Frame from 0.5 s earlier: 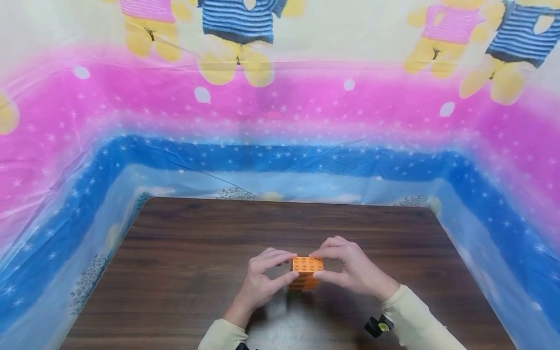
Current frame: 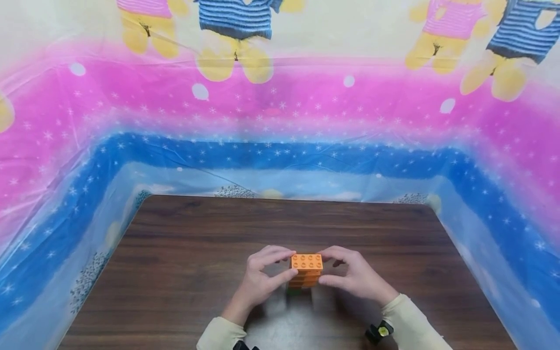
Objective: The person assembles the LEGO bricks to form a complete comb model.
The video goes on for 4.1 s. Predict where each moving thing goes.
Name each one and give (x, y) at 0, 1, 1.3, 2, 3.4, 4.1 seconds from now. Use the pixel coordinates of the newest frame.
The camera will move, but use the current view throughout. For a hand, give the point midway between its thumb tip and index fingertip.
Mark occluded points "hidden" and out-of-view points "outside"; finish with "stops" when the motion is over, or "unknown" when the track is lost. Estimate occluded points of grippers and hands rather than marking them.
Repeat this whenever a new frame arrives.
orange and green LEGO comb: (304, 273) (299, 267) (298, 264) (292, 262) (291, 249) (291, 249)
left hand: (291, 258) (284, 246) (283, 243) (279, 238) (280, 228) (279, 230)
right hand: (308, 263) (300, 262) (299, 258) (297, 241) (295, 232) (294, 232)

